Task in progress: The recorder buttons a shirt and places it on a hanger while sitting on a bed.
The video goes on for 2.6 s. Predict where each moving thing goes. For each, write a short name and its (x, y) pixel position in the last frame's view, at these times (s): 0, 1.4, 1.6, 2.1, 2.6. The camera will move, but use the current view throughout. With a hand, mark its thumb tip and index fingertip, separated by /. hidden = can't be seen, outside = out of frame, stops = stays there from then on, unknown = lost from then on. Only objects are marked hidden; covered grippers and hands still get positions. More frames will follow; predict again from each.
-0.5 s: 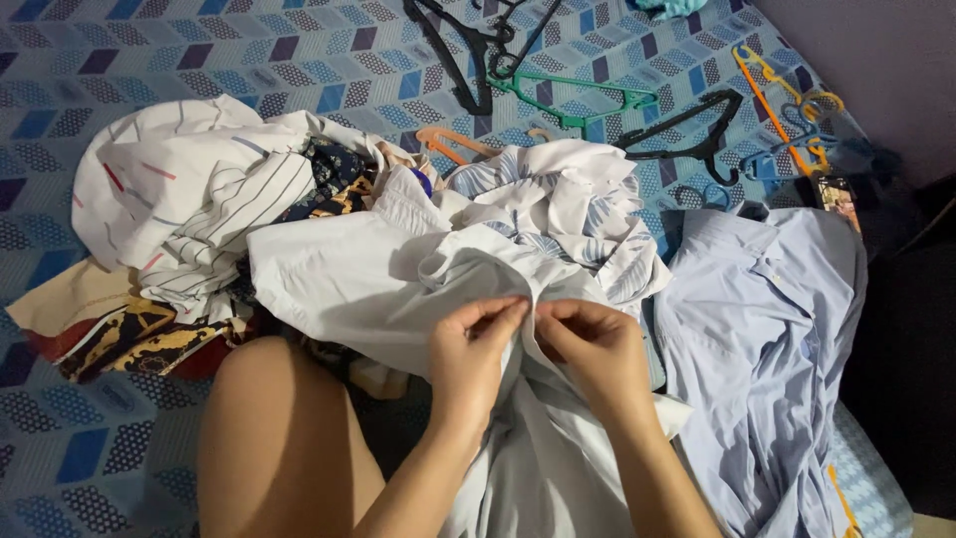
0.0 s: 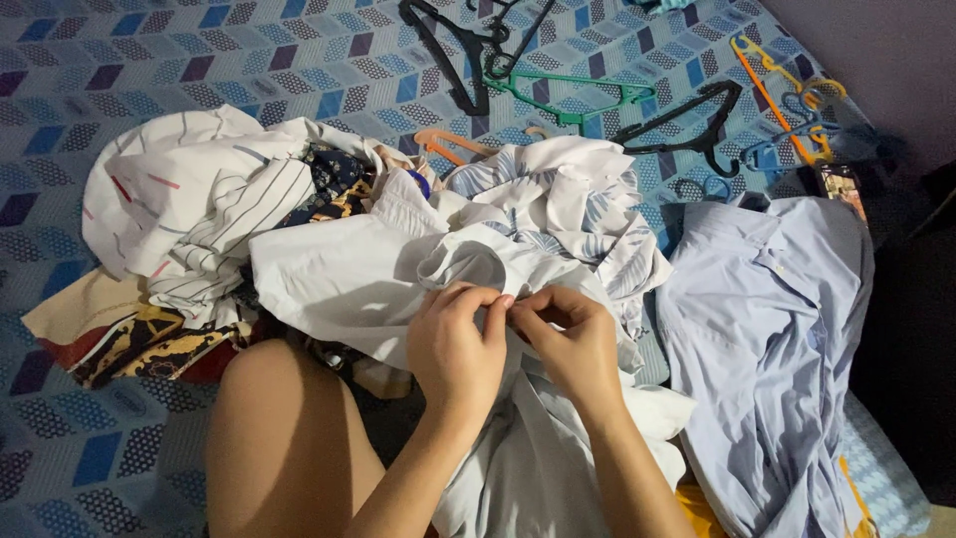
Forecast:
pale grey-white button-up shirt: (485, 336) (490, 358) stops
left hand: (504, 295)/(496, 301) (464, 377)/(456, 355) (463, 373)/(458, 342) (470, 411)/(476, 396) (493, 408)/(493, 394)
right hand: (518, 309)/(520, 312) (565, 329)/(561, 341) (573, 351)/(568, 358) (525, 403)/(537, 398) (516, 408)/(522, 414)

